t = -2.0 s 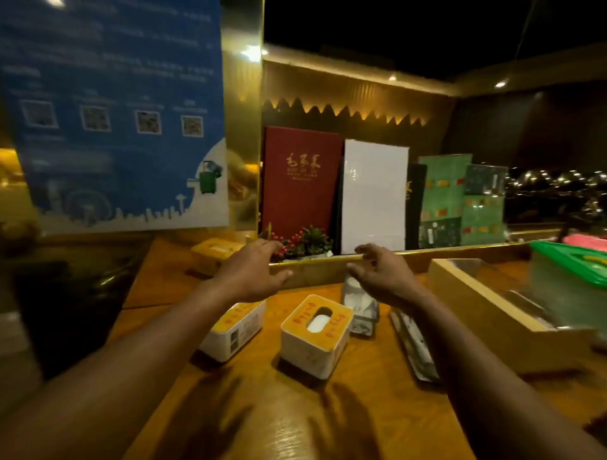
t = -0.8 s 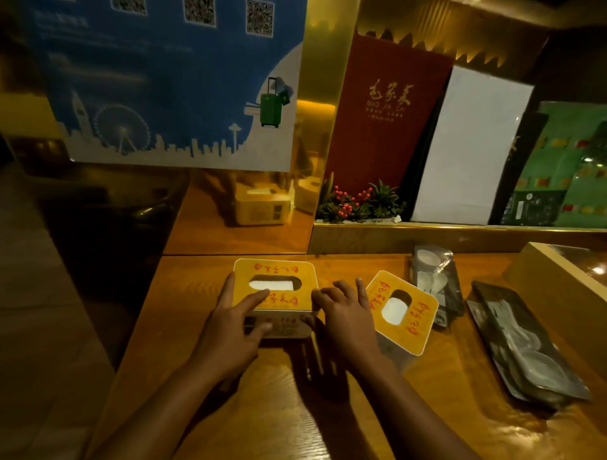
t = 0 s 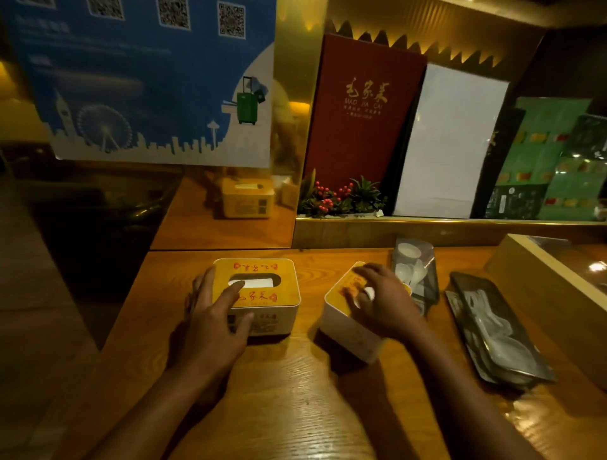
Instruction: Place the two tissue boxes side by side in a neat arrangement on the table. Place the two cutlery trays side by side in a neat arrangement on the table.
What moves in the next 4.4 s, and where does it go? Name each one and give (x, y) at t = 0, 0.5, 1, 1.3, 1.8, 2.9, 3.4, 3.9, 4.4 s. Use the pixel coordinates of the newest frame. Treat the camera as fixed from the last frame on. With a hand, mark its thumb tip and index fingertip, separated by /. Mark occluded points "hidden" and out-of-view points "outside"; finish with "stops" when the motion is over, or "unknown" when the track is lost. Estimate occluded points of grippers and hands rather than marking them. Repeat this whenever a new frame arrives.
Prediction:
white tissue box with yellow lid: (361, 310) (371, 314) (350, 304) (339, 301) (329, 300) stops
gray cutlery tray with spoons and small cup: (414, 271) (414, 271) (414, 271) (414, 271) (409, 273) (412, 295) (404, 294) stops
gray cutlery tray with spoons and white ladle: (496, 330) (496, 330) (496, 330) (496, 330) (496, 330) (491, 319) (517, 326) (490, 315) (487, 308)
left hand: (250, 316)/(242, 282) (352, 348)/(329, 309) (347, 337)/(342, 311) (330, 330)/(314, 309) (386, 350)/(386, 337) (459, 350)/(444, 317) (545, 359)/(526, 331) (526, 345)/(494, 317) (593, 342)/(582, 313)
right hand: (352, 290)/(354, 261) (401, 335)/(409, 309) (385, 331)/(391, 301) (386, 330)/(387, 301) (418, 309)/(418, 282) (504, 355)/(483, 304) (604, 378)/(544, 332) (547, 350)/(528, 316) outside

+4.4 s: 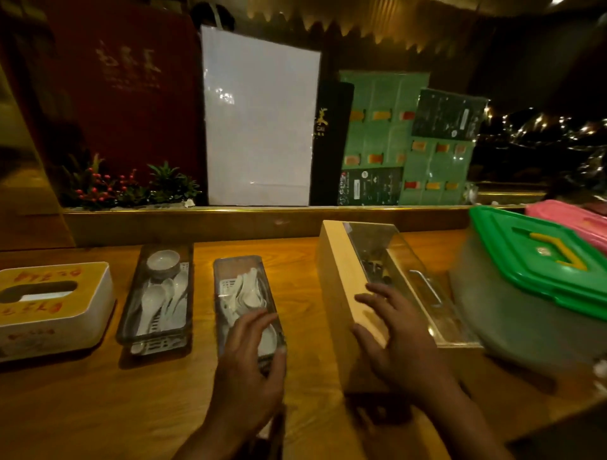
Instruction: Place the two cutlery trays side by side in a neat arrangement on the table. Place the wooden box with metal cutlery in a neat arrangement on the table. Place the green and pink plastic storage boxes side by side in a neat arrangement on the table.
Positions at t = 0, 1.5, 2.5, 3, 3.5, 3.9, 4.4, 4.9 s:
wooden cutlery box with clear lid: (391, 299) (351, 281) (360, 276) (349, 279) (337, 265) stops
plastic storage box with green lid: (536, 285) (536, 285) (536, 285) (536, 285) (536, 285) outside (563, 254) (498, 254)
left hand: (284, 345)/(279, 311) (302, 271)/(288, 250) (305, 256)/(301, 245) (301, 260)/(292, 248) (421, 268)/(412, 243) (600, 295)/(541, 264) (584, 272)/(529, 253) outside
right hand: (352, 326)/(355, 294) (419, 268)/(415, 259) (404, 305)/(403, 296) (408, 306)/(409, 292) (594, 291)/(591, 277) outside (594, 258)/(571, 241) outside

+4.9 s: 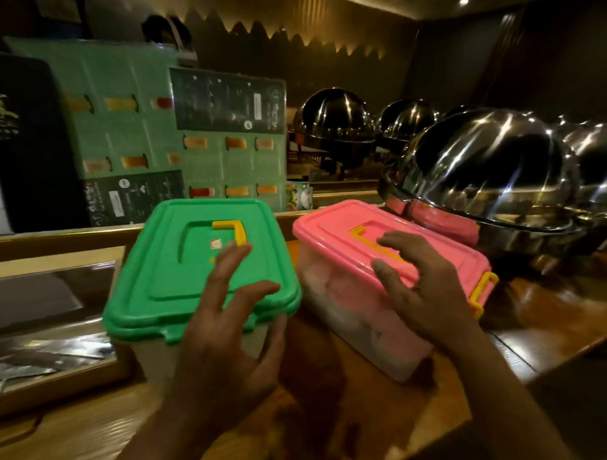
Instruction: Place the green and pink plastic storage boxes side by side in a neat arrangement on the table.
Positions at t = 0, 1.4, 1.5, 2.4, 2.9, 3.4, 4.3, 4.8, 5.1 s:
plastic storage box with green lid: (204, 285) (204, 285) (204, 285) (204, 285) (204, 285) (208, 292) (253, 268) (249, 268) (247, 267)
plastic storage box with pink lid: (389, 282) (382, 258) (379, 256) (362, 248) stops
left hand: (285, 317)/(277, 288) (399, 280)/(360, 229) (393, 276)/(359, 225) (381, 265)/(341, 219) (360, 265)/(326, 213) (167, 334)/(121, 270) (240, 295)/(195, 244) (235, 294)/(187, 247) (229, 297)/(191, 251)
right hand: (376, 262)/(379, 241) (441, 267)/(432, 250) (438, 264)/(428, 246) (407, 258)/(413, 233) (381, 259)/(373, 240) (251, 334)/(272, 289) (309, 278)/(316, 251) (307, 280)/(314, 257) (308, 280)/(314, 256)

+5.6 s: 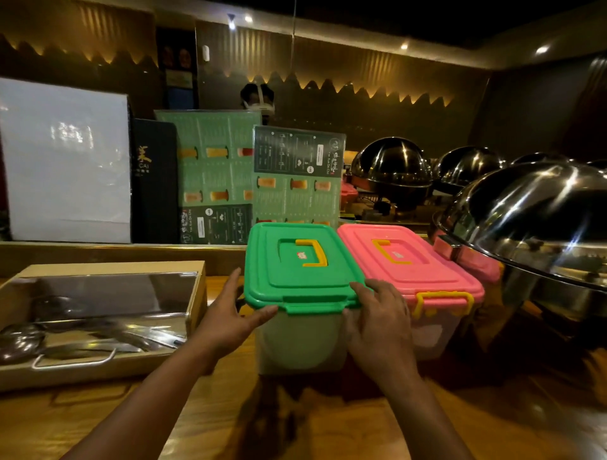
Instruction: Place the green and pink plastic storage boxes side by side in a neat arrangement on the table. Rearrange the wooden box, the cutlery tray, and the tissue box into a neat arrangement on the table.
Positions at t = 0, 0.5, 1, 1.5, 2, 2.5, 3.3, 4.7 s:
gray cutlery tray with spoons and white ladle: hidden outside outside outside outside outside outside (16, 339)
wooden cutlery box with clear lid: (100, 321) (100, 321) (110, 321) (146, 322) (174, 320) (178, 318) (190, 318) (190, 318)
plastic storage box with green lid: (302, 289) (324, 289) stops
left hand: (276, 312)/(248, 264) (72, 324)/(74, 288) (4, 349)/outside (54, 344)/(33, 294) (79, 342)/(60, 290) (79, 341)/(51, 289) outside outside
right hand: (348, 310)/(354, 284) (130, 339)/(160, 305) (163, 331)/(181, 310) (207, 338)/(219, 316) (243, 348)/(252, 321) (250, 341)/(258, 321) outside outside/(9, 371)

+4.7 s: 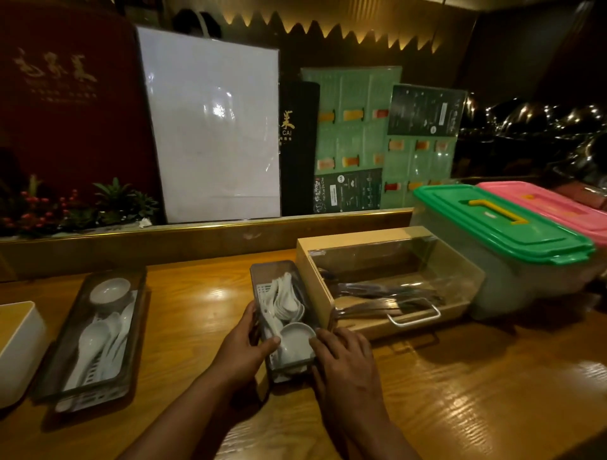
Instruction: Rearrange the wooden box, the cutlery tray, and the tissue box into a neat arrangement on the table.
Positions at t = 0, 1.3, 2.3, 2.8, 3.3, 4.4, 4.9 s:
white tissue box with yellow lid: (17, 349) (17, 349) (17, 349) (17, 349) (17, 349) outside (114, 319)
gray cutlery tray with spoons and small cup: (97, 336) (97, 336) (191, 339) (227, 330) (231, 328) stops
left hand: (278, 339)/(266, 297) (245, 333)/(230, 294) (166, 347)/(161, 312) (208, 335)/(203, 304) (210, 333)/(211, 302) outside (50, 346)/(54, 308)
right hand: (312, 381)/(312, 345) (261, 386)/(261, 356) (199, 408)/(213, 360) (236, 399)/(247, 350) (239, 405)/(252, 352) outside (118, 336)/(138, 310)

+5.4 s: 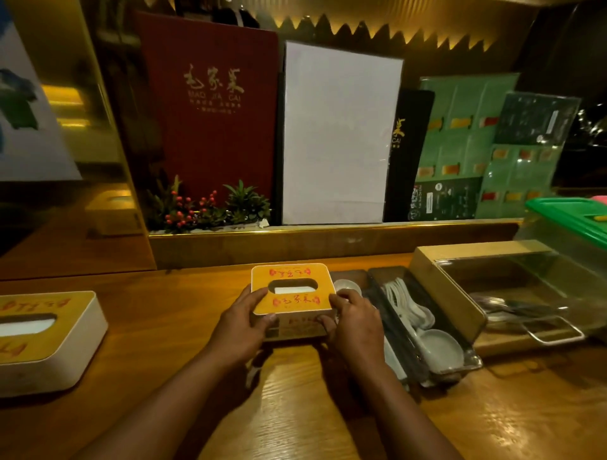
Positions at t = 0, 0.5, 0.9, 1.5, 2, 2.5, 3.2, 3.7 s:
white tissue box with yellow lid: (43, 340) (43, 340) (43, 340) (114, 325) (203, 306) (223, 303) stops
left hand: (272, 315)/(266, 284) (249, 309)/(227, 267) (88, 319)/(76, 272) (51, 349)/(38, 291) (156, 335)/(144, 281) (185, 328)/(169, 273) (182, 329)/(160, 277) (187, 316)/(168, 269)
right hand: (320, 314)/(331, 290) (301, 323)/(318, 293) (111, 357)/(128, 331) (98, 349)/(114, 316) (203, 329)/(213, 307) (229, 321)/(242, 303) (232, 322)/(245, 301) (280, 353)/(289, 328)

